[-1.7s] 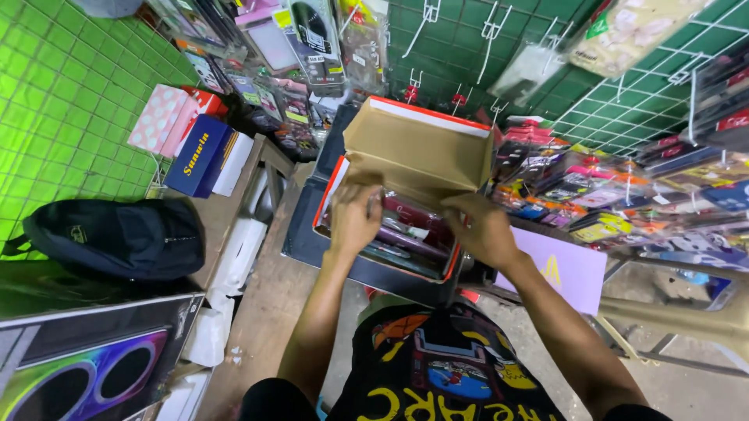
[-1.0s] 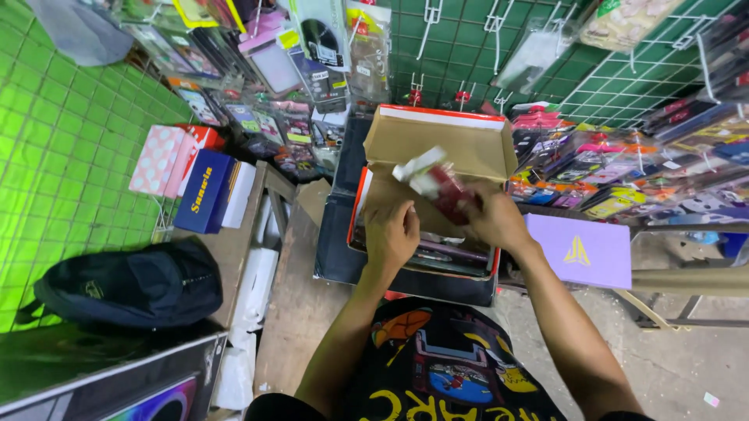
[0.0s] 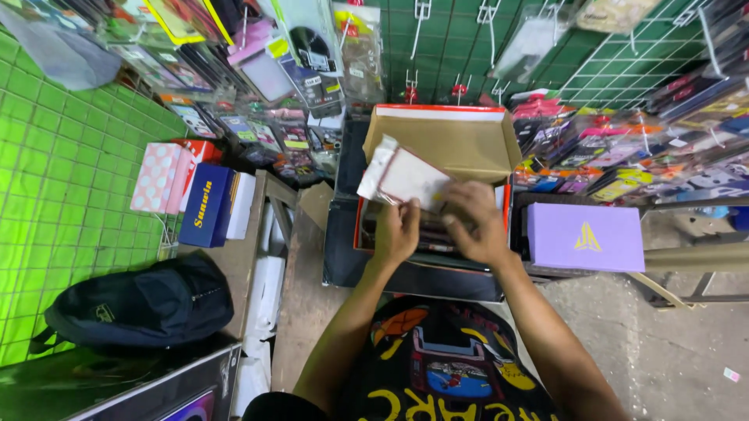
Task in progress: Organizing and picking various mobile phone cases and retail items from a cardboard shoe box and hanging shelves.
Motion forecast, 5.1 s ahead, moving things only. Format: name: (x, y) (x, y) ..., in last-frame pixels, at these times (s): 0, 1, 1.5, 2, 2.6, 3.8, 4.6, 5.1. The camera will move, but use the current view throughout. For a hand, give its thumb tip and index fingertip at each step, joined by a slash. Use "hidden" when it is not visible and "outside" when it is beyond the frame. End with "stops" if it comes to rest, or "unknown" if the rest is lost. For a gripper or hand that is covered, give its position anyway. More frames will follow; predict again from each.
maroon phone case with bow pattern: (407, 179) (425, 173) (427, 181) (441, 178) (442, 175) (571, 105) (632, 13) outside
left hand: (422, 206)/(415, 200) (428, 219)/(431, 210) (434, 222)/(435, 214) (434, 219)/(436, 210) (423, 215)/(428, 213) (577, 125)/(579, 105) (637, 28)/(634, 13) (622, 1)/outside
right hand: (446, 223)/(446, 197) (448, 214)/(446, 213) (443, 222)/(440, 210) (443, 222)/(439, 208) (453, 211)/(446, 205) (647, 142)/(624, 117) (691, 32)/(678, 27) (670, 5)/(659, 4)

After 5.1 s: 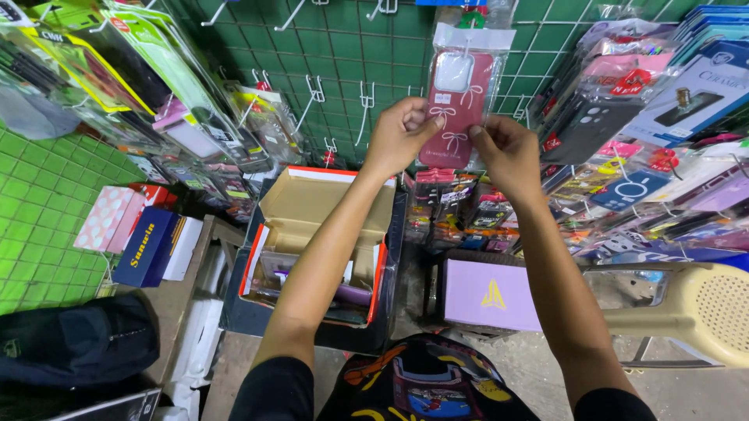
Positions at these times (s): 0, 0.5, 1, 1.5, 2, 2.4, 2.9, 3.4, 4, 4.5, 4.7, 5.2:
maroon phone case with bow pattern: (456, 105) (459, 80) (453, 117) stops
gray-brown phone case in green-topped packet: hidden hidden hidden (319, 279) (303, 283) (272, 251) (247, 255) (288, 245) (283, 254) (301, 251) (298, 247) (305, 259)
left hand: (443, 121)/(437, 110) (440, 95)/(432, 80) (385, 178)/(380, 167) (287, 258)/(285, 250) (283, 283)/(292, 273) (252, 252)/(251, 236) (251, 238)/(277, 222) (261, 307)/(271, 271) (269, 291)/(281, 284) (268, 297)/(281, 298) (268, 293)/(284, 293) (270, 311)/(273, 319)
right hand: (474, 128)/(471, 125) (468, 105)/(468, 99) (494, 159)/(499, 148) (359, 264)/(356, 251) (319, 282)/(315, 260) (336, 275)/(339, 264) (288, 302)/(288, 288) (298, 301)/(300, 293) (300, 311)/(306, 296) (308, 307)/(308, 295) (294, 314)/(300, 291) (305, 313)/(310, 298)

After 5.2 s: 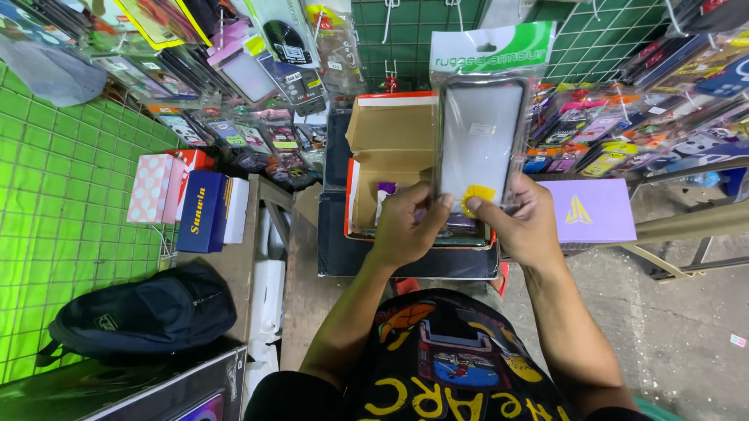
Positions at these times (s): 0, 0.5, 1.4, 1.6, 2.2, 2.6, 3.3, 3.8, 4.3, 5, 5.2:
gray-brown phone case in green-topped packet: (480, 138) (483, 150) (571, 125) (575, 89) (578, 16) (568, 6) outside outside stops
purple phone case in UKC packet: (404, 201) (404, 201) (404, 201) (404, 201) (404, 201) (404, 201) (404, 201) (404, 201) (425, 199) (414, 173) (419, 169)
left hand: (450, 198)/(445, 210) (455, 206)/(453, 215) (539, 126)/(551, 121) (583, 106)/(581, 92) (588, 35)/(590, 19) (572, 24)/(569, 19) (557, 6)/outside (478, 96)/(469, 84) (401, 185)/(398, 168) (378, 174)/(370, 160) (395, 175)/(387, 162)
right hand: (472, 203)/(474, 186) (486, 202)/(479, 186) (597, 150)/(594, 129) (615, 114)/(615, 94) (646, 30)/(643, 6) (636, 15)/outside (618, 1)/outside (589, 97)/(589, 84) (452, 205)/(445, 183) (436, 186)/(436, 169) (432, 177)/(433, 170)

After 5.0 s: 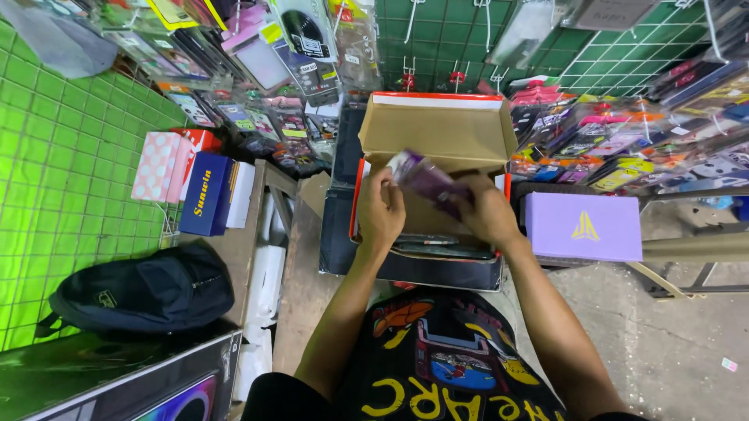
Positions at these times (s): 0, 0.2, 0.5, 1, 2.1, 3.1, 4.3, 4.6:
purple phone case in UKC packet: (431, 184) (435, 182) (437, 185) (449, 179) (391, 172) (410, 176) (443, 172) (441, 180)
left hand: (395, 184)/(387, 169) (413, 186)/(405, 172) (436, 194)/(437, 187) (430, 197)/(433, 200) (420, 195)/(419, 192) (419, 197)/(420, 181) (438, 152)/(439, 145) (439, 151)/(438, 140)
right hand: (453, 201)/(455, 183) (451, 191)/(451, 183) (448, 193)/(445, 188) (455, 191)/(450, 181) (452, 210)/(449, 184) (460, 198)/(464, 177) (463, 192)/(453, 179) (485, 181)/(464, 171)

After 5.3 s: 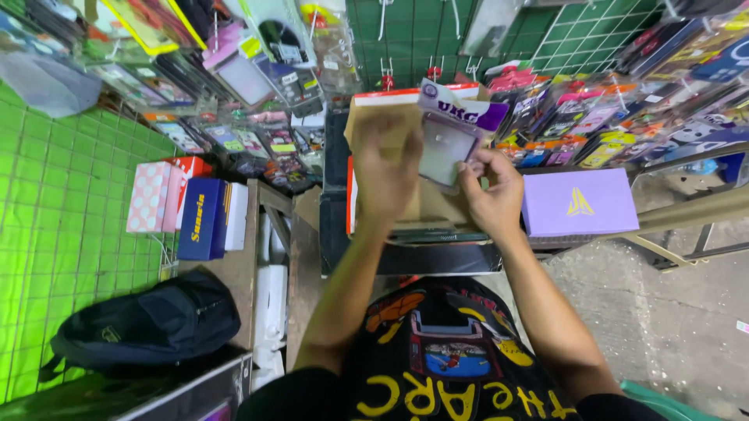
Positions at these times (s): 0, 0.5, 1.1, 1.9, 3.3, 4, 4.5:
purple phone case in UKC packet: (451, 143) (439, 135) (487, 135) outside outside outside outside
black patterned phone case with orange label: (431, 238) (431, 238) (431, 238) (431, 238) (431, 238) (431, 238) (418, 246)
left hand: (417, 133)/(399, 120) (443, 170)/(431, 147) (473, 135)/(473, 122) outside outside (444, 178)/(438, 166) (385, 204)/(379, 195)
right hand: (458, 169)/(462, 160) (445, 186)/(456, 161) (519, 144)/(525, 122) outside outside (495, 203)/(485, 193) (446, 241)/(438, 230)

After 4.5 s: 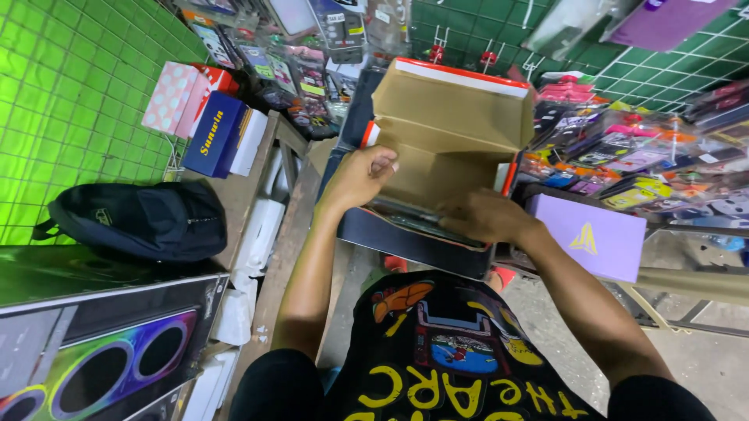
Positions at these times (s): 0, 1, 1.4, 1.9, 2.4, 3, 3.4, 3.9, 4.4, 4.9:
black patterned phone case with orange label: (415, 221) (461, 158) (517, 164) (648, 93) (707, 24) outside outside (670, 7) stops
left hand: (396, 168)/(393, 157) (416, 138)/(417, 132) (510, 113)/(515, 110) (673, 49)/(683, 25) outside outside outside (543, 55)/(542, 37) (455, 186)/(451, 168) (422, 209)/(415, 193)
right hand: (445, 225)/(441, 211) (502, 185)/(499, 177) (534, 200)/(537, 185) (652, 122)/(659, 123) (719, 52)/(722, 59) (723, 17)/(723, 13) (709, 7)/(703, 14) (697, 17)/(695, 16) (575, 152)/(572, 142) (445, 229)/(445, 211)

